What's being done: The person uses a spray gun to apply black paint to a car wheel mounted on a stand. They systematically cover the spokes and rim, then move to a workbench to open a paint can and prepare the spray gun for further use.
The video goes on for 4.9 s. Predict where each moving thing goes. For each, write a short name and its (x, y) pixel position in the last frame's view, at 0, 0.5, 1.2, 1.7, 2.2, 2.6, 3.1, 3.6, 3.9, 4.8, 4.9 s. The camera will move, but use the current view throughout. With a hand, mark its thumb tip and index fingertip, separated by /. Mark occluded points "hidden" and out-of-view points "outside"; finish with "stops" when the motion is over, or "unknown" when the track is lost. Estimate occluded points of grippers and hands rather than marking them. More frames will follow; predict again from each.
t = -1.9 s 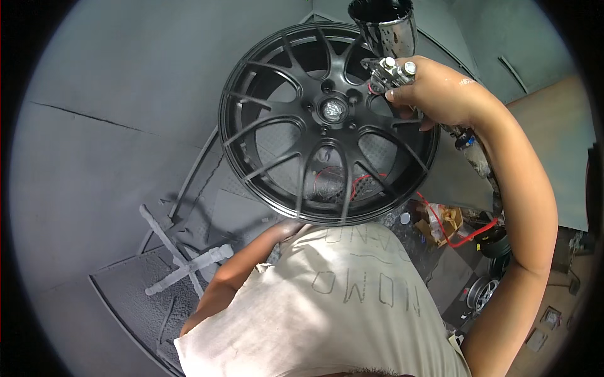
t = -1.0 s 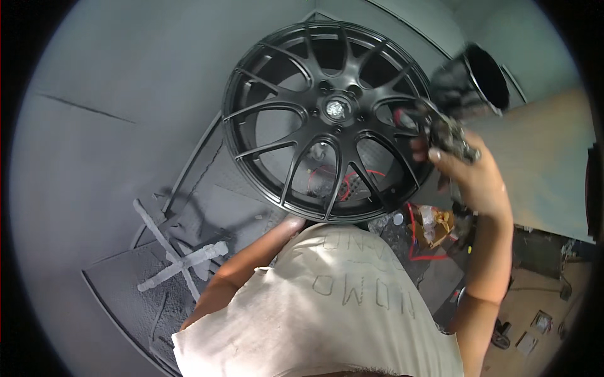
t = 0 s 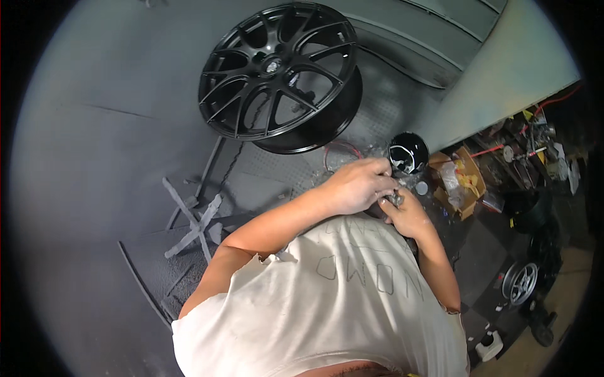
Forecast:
black alloy car wheel: (277, 74) (277, 74) (277, 74) (277, 74) (277, 74) (275, 72) (281, 74) (288, 84) (287, 92) (273, 113) (274, 115)
metal spray gun with paint cup: (398, 179) (392, 188) (399, 143) (346, 83) (435, 81) (362, 74) (343, 38) (409, 57) (393, 83) (374, 139) (397, 145)
left hand: (389, 194)/(397, 185) (385, 204)/(386, 192) (384, 216)/(376, 205) (330, 197)/(338, 204) (297, 164)/(302, 164) (297, 162)/(302, 162) (296, 166)/(299, 165) (275, 169)/(279, 171) (258, 164)/(262, 164) (267, 188)/(274, 189) (260, 186)/(268, 186)
right hand: (379, 201)/(381, 196) (377, 207)/(374, 193) (381, 155)/(382, 140) (312, 107)/(348, 90) (409, 102)/(413, 100) (338, 103)/(348, 98) (325, 61)/(334, 61) (385, 79)/(393, 76) (370, 108)/(380, 113) (350, 163)/(362, 156) (368, 167)/(383, 144)

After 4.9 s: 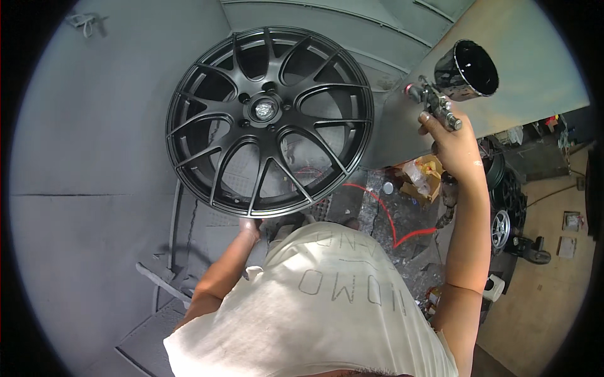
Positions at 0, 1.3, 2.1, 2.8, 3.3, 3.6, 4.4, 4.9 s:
black alloy car wheel: (265, 115) (263, 125) (265, 133) (264, 138) (273, 163) (274, 170) (291, 209) (288, 230)
metal spray gun with paint cup: (440, 97) (439, 108) (411, 131) (406, 166) (453, 176) (462, 189) (475, 233) (432, 308)
left hand: (248, 203)/(255, 202) (249, 211)/(255, 210) (261, 217)/(269, 217) (238, 215)/(246, 211) (269, 243)/(276, 239) (248, 243)/(253, 240) (274, 266)/(280, 263) (263, 275)/(269, 270)
right hand: (425, 116)/(423, 101) (422, 126)/(422, 108) (394, 158)/(392, 135) (389, 196)/(385, 186) (432, 203)/(435, 172) (440, 213)/(441, 187) (455, 256)/(462, 226) (413, 326)/(411, 312)

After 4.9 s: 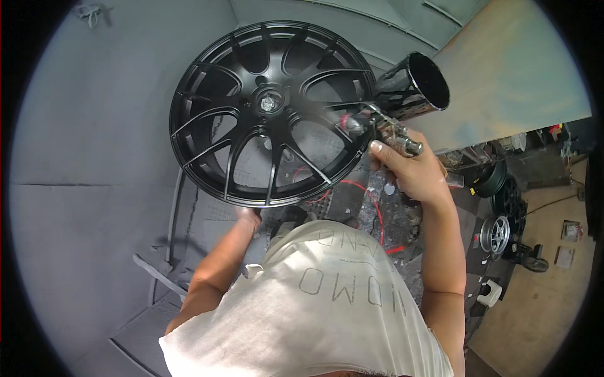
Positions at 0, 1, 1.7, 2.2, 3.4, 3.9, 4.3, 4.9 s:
black alloy car wheel: (269, 107) (266, 119) (265, 125) (266, 129) (272, 145) (274, 144) stops
metal spray gun with paint cup: (389, 123) (376, 150) (413, 150) (420, 163) (366, 274) (371, 226) (367, 280) (376, 237)
left hand: (243, 190)/(251, 187) (231, 194)/(238, 191) (239, 208)/(247, 205) (241, 217)/(250, 213) (261, 235)/(265, 231) (290, 235)/(295, 233) (307, 233)/(309, 231) (260, 233)/(263, 231)
right hand: (373, 145)/(370, 139) (360, 175)/(357, 151) (391, 175)/(393, 149) (396, 185)/(402, 159) (367, 301)/(350, 273) (367, 254)/(359, 226) (369, 307)/(354, 279) (369, 265)/(360, 236)

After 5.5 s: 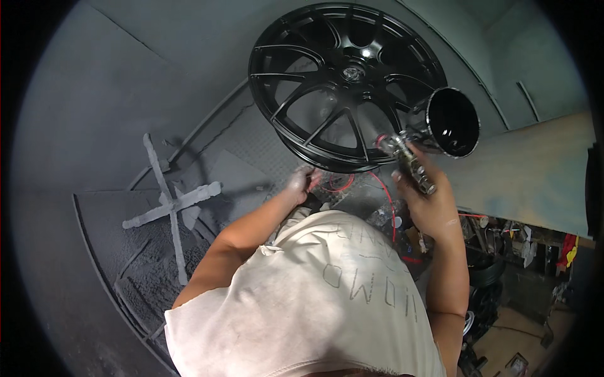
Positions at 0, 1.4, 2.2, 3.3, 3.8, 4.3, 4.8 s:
metal spray gun with paint cup: (416, 153) (404, 170) (416, 152) (423, 148) (421, 148) (390, 183) (477, 158)
left hand: (311, 167)/(316, 168) (293, 146)/(298, 147) (291, 145)/(294, 145) (291, 147)/(295, 146) (322, 168)/(325, 172) (318, 166)/(322, 168) (332, 196)/(335, 199)
right hand: (397, 177)/(404, 148) (384, 203)/(383, 169) (394, 178)/(399, 148) (402, 178)/(407, 150) (398, 174)/(407, 148) (378, 210)/(378, 181) (454, 167)/(458, 152)

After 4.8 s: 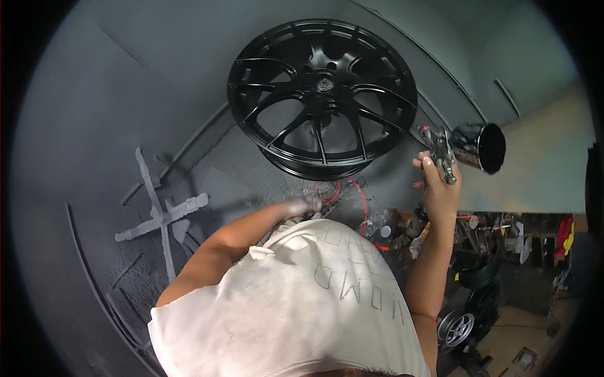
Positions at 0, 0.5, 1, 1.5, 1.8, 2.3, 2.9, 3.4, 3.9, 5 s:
black alloy car wheel: (324, 92) (324, 92) (324, 92) (324, 92) (324, 92) (324, 92) (325, 88) (322, 85) stops
metal spray gun with paint cup: (447, 149) (419, 220) (412, 227) (398, 239) (417, 199) (369, 12) (346, 3) outside outside outside
left hand: (316, 205)/(319, 208) (372, 238)/(372, 237) (393, 256)/(394, 248) (393, 255)/(397, 247) (361, 249)/(370, 239) (274, 174)/(276, 177) (256, 125)/(261, 124) (258, 132)/(262, 131) (260, 155)/(268, 155) (278, 180)/(284, 182)
right hand: (425, 159)/(429, 146) (404, 226)/(411, 214) (399, 240)/(405, 221) (380, 253)/(378, 235) (400, 220)/(402, 191) (356, 29)/(360, 36) (334, 16)/(338, 21) (320, 8)/(325, 13) (359, 9)/(362, 14) (355, 6)/(361, 12)

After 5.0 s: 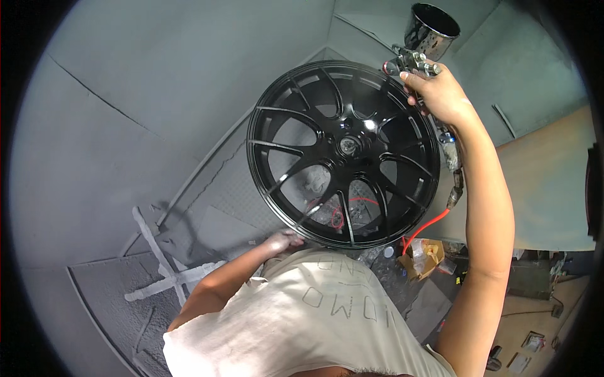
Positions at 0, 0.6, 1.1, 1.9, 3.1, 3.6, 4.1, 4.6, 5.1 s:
black alloy car wheel: (347, 149) (346, 147) (347, 147) (341, 146) (346, 151) (379, 180) stops
metal spray gun with paint cup: (417, 60) (424, 61) (426, 58) (467, 104) (494, 212) (466, 246) (455, 259) (451, 254) (401, 218)
left hand: (294, 235)/(300, 235) (276, 206)/(283, 204) (280, 220)/(285, 219) (252, 160)/(258, 160) (263, 190)/(271, 194) (351, 277)/(351, 274) (312, 260)/(308, 259) (346, 234)/(348, 235) (336, 230)/(338, 224)
right hand: (402, 74)/(406, 81) (410, 76)/(410, 78) (410, 73)/(414, 79) (453, 119)/(457, 125) (482, 223)/(479, 225) (454, 257)/(454, 239) (445, 271)/(442, 252) (447, 276)/(440, 258) (399, 247)/(387, 217)

